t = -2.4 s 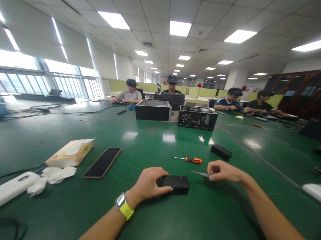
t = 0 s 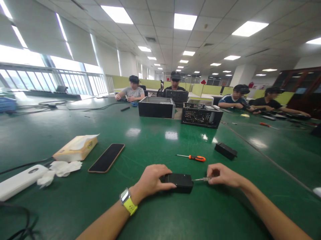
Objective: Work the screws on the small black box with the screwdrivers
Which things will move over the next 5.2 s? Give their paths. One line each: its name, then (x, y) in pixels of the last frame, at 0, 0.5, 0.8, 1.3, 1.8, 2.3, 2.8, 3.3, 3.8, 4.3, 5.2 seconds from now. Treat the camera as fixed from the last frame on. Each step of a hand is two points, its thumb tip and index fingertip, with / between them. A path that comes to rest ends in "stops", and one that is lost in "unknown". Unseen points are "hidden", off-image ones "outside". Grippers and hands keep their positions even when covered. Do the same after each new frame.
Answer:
small black box: (179, 183) (178, 184) (179, 183) (179, 184) (179, 185) (179, 184) (178, 180) (179, 181) (234, 151) (260, 168) (261, 169)
clear-handled tester screwdriver: (205, 179) (209, 186) (201, 192) (205, 187) (207, 189) (205, 189) (198, 185) (207, 181) stops
left hand: (177, 187)/(172, 176) (177, 188)/(172, 177) (177, 188)/(172, 177) (178, 189)/(172, 177) (177, 188)/(172, 177) (177, 188)/(172, 176) (177, 185)/(171, 173) (177, 189)/(171, 175) (171, 171)/(167, 163) (171, 172)/(169, 166) (171, 171)/(169, 169)
right hand: (208, 181)/(210, 179) (214, 187)/(218, 191) (207, 190)/(213, 199) (208, 182)/(211, 193) (211, 185)/(215, 196) (206, 185)/(212, 198) (198, 185)/(202, 192) (185, 188)/(184, 164) (233, 154)/(239, 152) (252, 160)/(262, 162) (254, 161)/(265, 165)

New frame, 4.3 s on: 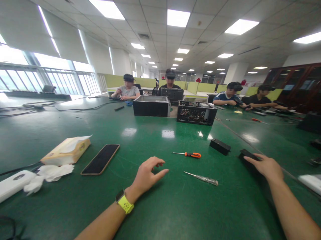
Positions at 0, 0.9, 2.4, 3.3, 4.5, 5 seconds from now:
small black box: (220, 147) (220, 147) (220, 147) (171, 178) stops
orange and black screwdriver: (190, 155) (190, 155) (190, 155) (190, 155) (196, 160) (189, 155)
left hand: (167, 170)/(165, 165) (167, 170)/(165, 168) (167, 171)/(166, 170) (171, 184)/(170, 171) stops
right hand: (245, 155)/(255, 156) (246, 156)/(257, 159) (219, 148)/(228, 143) (188, 163)/(187, 156) (205, 152)/(203, 154) (193, 153)/(187, 149)

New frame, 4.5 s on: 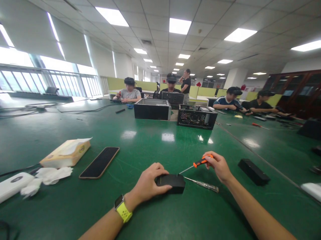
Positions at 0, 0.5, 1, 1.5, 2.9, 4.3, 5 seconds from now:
orange and black screwdriver: (197, 165) (189, 160) (186, 158) (187, 159) (188, 164) (184, 166) (182, 166)
right hand: (205, 157)/(203, 158) (194, 157)/(188, 153) (187, 155)/(183, 147) (187, 155)/(182, 147) (186, 158)/(199, 161) (183, 159)/(196, 162) (187, 163)/(181, 156)

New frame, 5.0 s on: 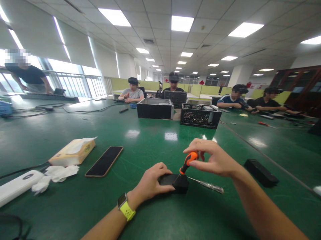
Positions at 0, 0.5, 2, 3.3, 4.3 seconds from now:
right hand: (190, 163)/(185, 156) (190, 166)/(183, 158) (189, 168)/(186, 159) (191, 169)/(190, 164) (193, 166)/(190, 161)

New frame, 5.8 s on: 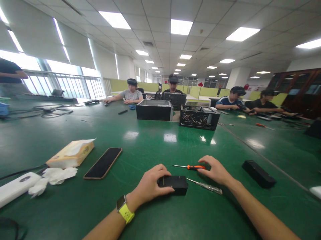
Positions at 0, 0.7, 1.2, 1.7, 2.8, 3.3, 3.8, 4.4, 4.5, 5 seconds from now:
small black box: (174, 185) (174, 185) (174, 185) (173, 185) (175, 182) (256, 149) (265, 164) (265, 164) (264, 163) (259, 165)
clear-handled tester screwdriver: (206, 186) (203, 188) (203, 185) (197, 183) (187, 184) (272, 150) (276, 163) (276, 163) (275, 162) (254, 160)
left hand: (173, 191)/(171, 178) (173, 190)/(171, 178) (173, 191)/(171, 178) (172, 190)/(170, 178) (174, 187)/(172, 171) (168, 174)/(168, 168) (169, 177)/(169, 173) (169, 179)/(169, 176) stops
right hand: (199, 169)/(199, 166) (210, 195)/(210, 191) (207, 190)/(207, 187) (197, 186)/(198, 185) (177, 193)/(176, 180) (256, 147)/(269, 151) (261, 163)/(275, 166) (262, 161)/(272, 164) (262, 161)/(272, 164) (247, 165)/(254, 167)

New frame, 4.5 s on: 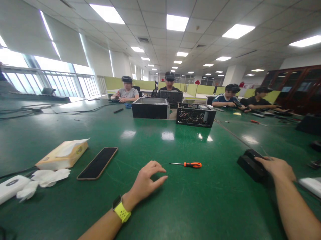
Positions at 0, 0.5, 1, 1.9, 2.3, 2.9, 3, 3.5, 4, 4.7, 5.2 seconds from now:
small black box: (251, 168) (250, 168) (186, 189) (175, 188) stops
orange and black screwdriver: (188, 165) (188, 165) (188, 165) (190, 164) (202, 166) (202, 166) (199, 164) (190, 157) (190, 159) (194, 163) (193, 162)
clear-handled tester screwdriver: (268, 157) (249, 155) (194, 168) (197, 167) stops
left hand: (165, 177)/(166, 174) (166, 177)/(166, 174) (175, 208)/(175, 172) (169, 193)/(170, 181) stops
right hand: (256, 157)/(266, 159) (242, 161)/(248, 162) (187, 173)/(185, 166) (196, 160)/(194, 161) (205, 157)/(206, 160) (206, 160)/(208, 161) (201, 160)/(202, 158) (192, 153)/(187, 146) (193, 154)/(186, 147) (192, 157)/(192, 152) (192, 158)/(190, 152)

